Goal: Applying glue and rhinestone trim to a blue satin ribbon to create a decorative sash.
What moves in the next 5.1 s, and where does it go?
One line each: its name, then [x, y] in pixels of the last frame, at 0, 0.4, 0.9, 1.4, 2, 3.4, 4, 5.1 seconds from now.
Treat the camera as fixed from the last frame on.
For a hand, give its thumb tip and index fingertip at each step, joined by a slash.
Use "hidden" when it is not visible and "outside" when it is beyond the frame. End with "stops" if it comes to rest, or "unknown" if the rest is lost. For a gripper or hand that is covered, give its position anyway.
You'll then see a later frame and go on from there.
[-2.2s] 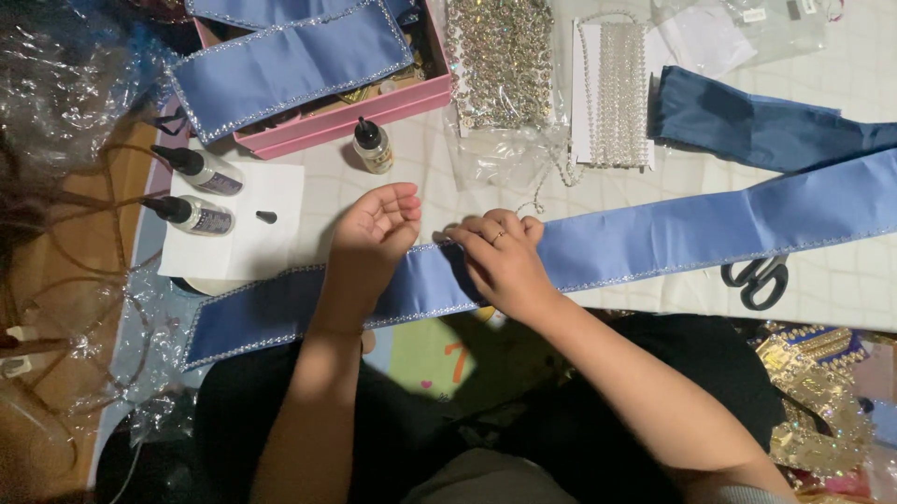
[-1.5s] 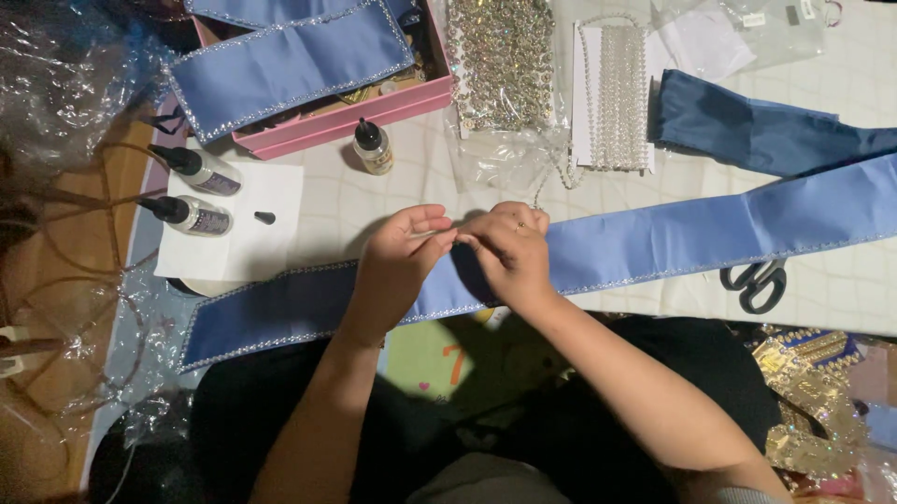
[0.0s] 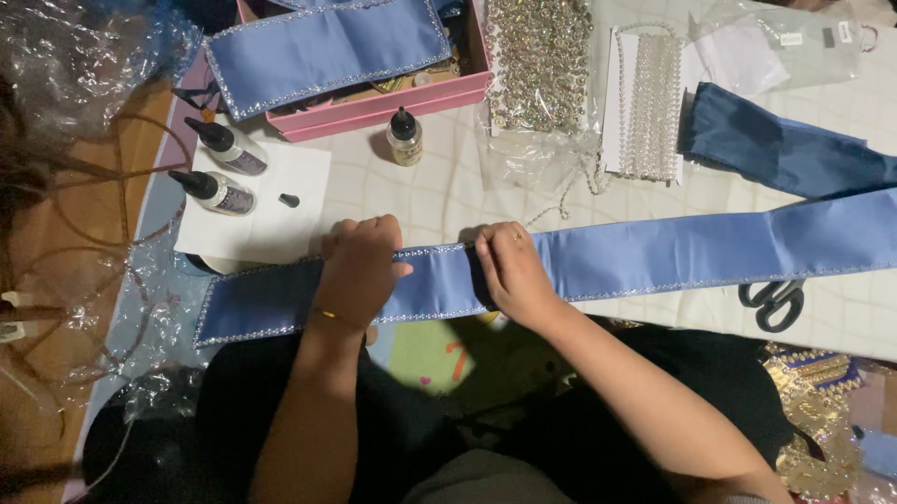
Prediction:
long blue satin ribbon: [575, 263] [578, 259] [611, 243] [618, 249] stops
silver rhinestone trim strand: [558, 210] [556, 208] [562, 196] [566, 193] [584, 189] [580, 190] [581, 192] [596, 199]
left hand: [406, 270]/[394, 249] [413, 257]/[403, 234] [436, 251]/[429, 229] [445, 264]/[463, 258] [465, 233]/[451, 227] [518, 278]/[485, 217] [522, 278]/[489, 217] [515, 277]/[489, 223]
right hand: [477, 242]/[480, 246] [496, 230]/[501, 234] [522, 214]/[535, 217] [533, 207]/[544, 214] [569, 198]/[582, 209] [547, 213]/[546, 209] [559, 216]/[556, 211] [603, 200]/[600, 197]

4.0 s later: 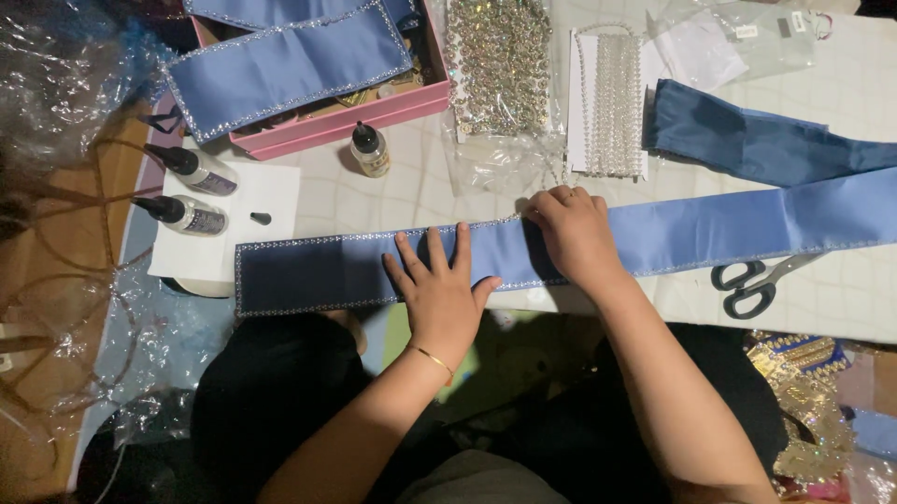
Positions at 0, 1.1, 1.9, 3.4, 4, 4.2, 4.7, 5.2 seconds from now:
silver rhinestone trim strand: [554, 193] [566, 200] [575, 202] [577, 213] stops
right hand: [534, 218]/[531, 214] [572, 200]/[568, 198] [491, 234]/[492, 224] [484, 229]/[501, 227] [482, 228]/[502, 226] stops

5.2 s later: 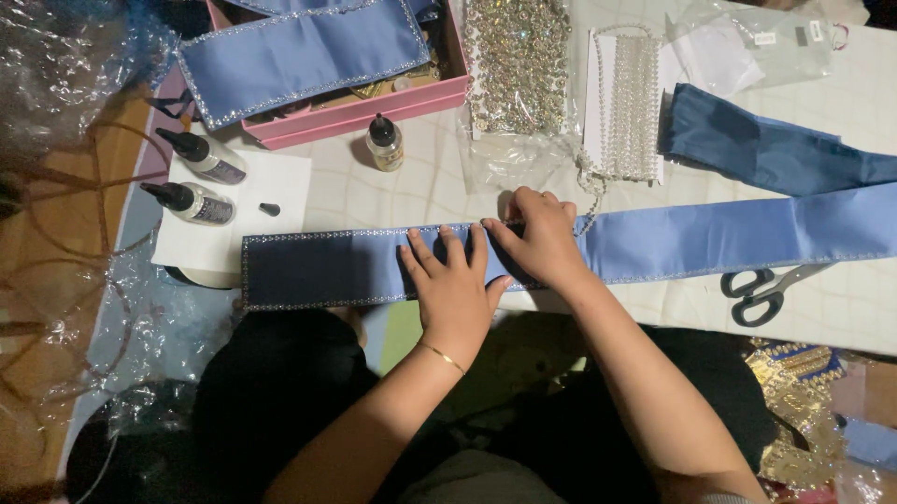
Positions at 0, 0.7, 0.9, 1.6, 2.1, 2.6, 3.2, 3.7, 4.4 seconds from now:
silver rhinestone trim strand: [587, 214] [563, 206] stops
left hand: [507, 282]/[475, 227] [499, 285]/[473, 230] [494, 287]/[474, 227] [450, 266]/[439, 216] [410, 258]/[406, 205] [376, 261]/[370, 219] [410, 266]/[420, 232] [406, 260]/[417, 226] [407, 259]/[421, 222]
right hand: [487, 226]/[510, 219] [499, 246]/[484, 228] [502, 248]/[483, 229] [510, 249]/[497, 218] [484, 258]/[465, 231] [488, 256]/[471, 218] [452, 275]/[442, 245] [450, 279]/[435, 246] [528, 198]/[539, 183]

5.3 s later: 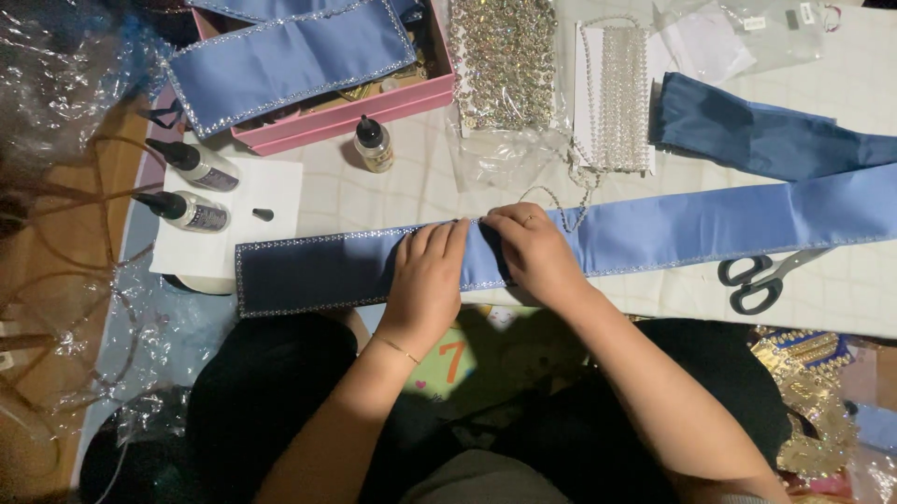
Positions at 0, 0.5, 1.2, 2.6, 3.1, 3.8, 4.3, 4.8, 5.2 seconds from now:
left hand: [449, 269]/[464, 216] [450, 266]/[467, 216] [446, 268]/[461, 206] [391, 270]/[398, 201] [401, 284]/[401, 213] [395, 271]/[387, 208] [398, 266]/[388, 202] [396, 267]/[404, 208] [456, 272]/[471, 225]
right hand: [507, 237]/[487, 223] [502, 237]/[482, 222] [496, 249]/[473, 217] [478, 248]/[456, 206] [454, 269]/[433, 225] [443, 275]/[420, 245] [444, 276]/[422, 235] [496, 232]/[475, 210] [499, 247]/[477, 220]

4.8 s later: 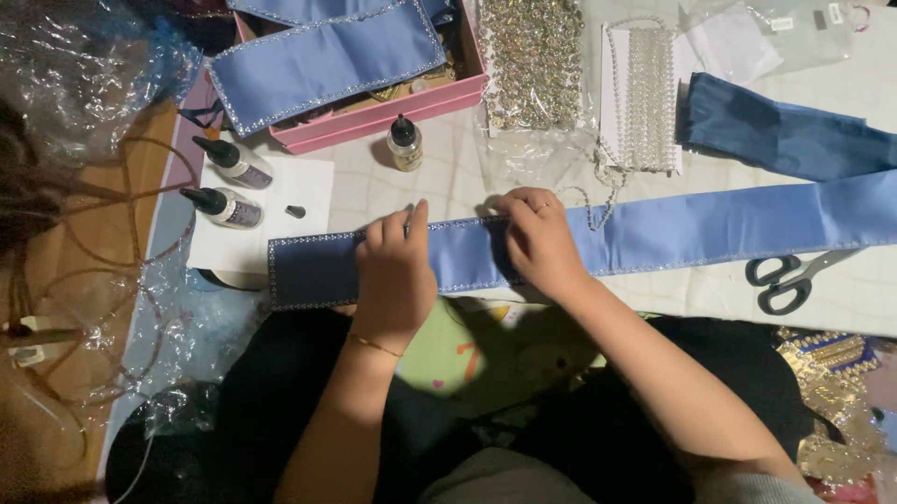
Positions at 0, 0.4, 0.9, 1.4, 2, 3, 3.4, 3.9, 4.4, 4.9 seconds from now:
long blue satin ribbon: [608, 238] [609, 234] [613, 237] [612, 236] [611, 236] [612, 236] [624, 238] stops
left hand: [414, 259]/[423, 200] [472, 265]/[488, 218] [478, 250]/[492, 206] [478, 246]/[489, 209] [477, 253]/[490, 204] [473, 256]/[501, 198] [454, 266]/[478, 186] [426, 261]/[418, 226] [456, 300]/[450, 289] [410, 261]/[400, 270]
right hand: [512, 226]/[492, 204] [515, 241]/[494, 214] [516, 245]/[499, 216] [522, 235]/[511, 204] [522, 242]/[506, 214] [532, 235]/[499, 218] [543, 223]/[528, 195] [534, 241]/[535, 233] [523, 259]/[528, 254] [518, 268]/[522, 262]

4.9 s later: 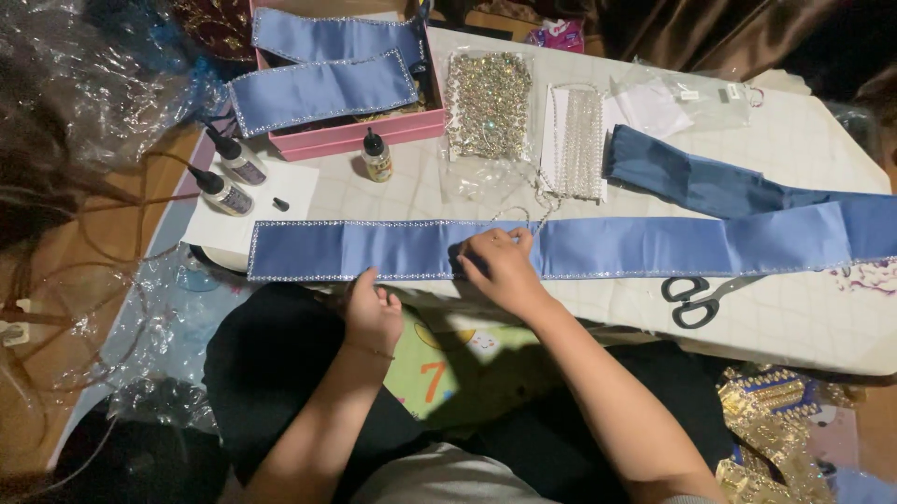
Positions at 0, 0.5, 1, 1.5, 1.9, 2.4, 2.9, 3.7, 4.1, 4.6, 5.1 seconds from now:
long blue satin ribbon: [561, 248] [554, 255] [526, 259] [520, 258] [522, 255] [512, 247] [512, 247] [492, 255] [493, 257] [485, 256] [492, 252]
silver rhinestone trim strand: [523, 211] [516, 221] [516, 221] [516, 221] [516, 221] [498, 215] [492, 206] [389, 164] [392, 190] stops
yellow-label glue bottle: [376, 157] [376, 157] [376, 157] [376, 157] [376, 157] [376, 157] [376, 157] [376, 157] [376, 157] [437, 161] [513, 213]
left hand: [373, 263]/[365, 275] [350, 266]/[342, 268] [310, 303]/[284, 276] [339, 323]/[294, 291] [401, 265]/[377, 225] [405, 270]/[384, 231] [410, 272]/[392, 237] [418, 279]/[398, 244] [418, 280]/[398, 245] [411, 279]/[397, 241] [396, 273]/[405, 236]
right hand: [462, 262]/[465, 256] [437, 304]/[433, 236] [457, 293]/[446, 227] [449, 287]/[440, 234] [451, 288]/[442, 231] [446, 280]/[446, 220] [468, 220]/[467, 216] [394, 167]/[389, 163] [403, 193]/[398, 152] [414, 172]/[434, 148] [510, 221]/[519, 206]

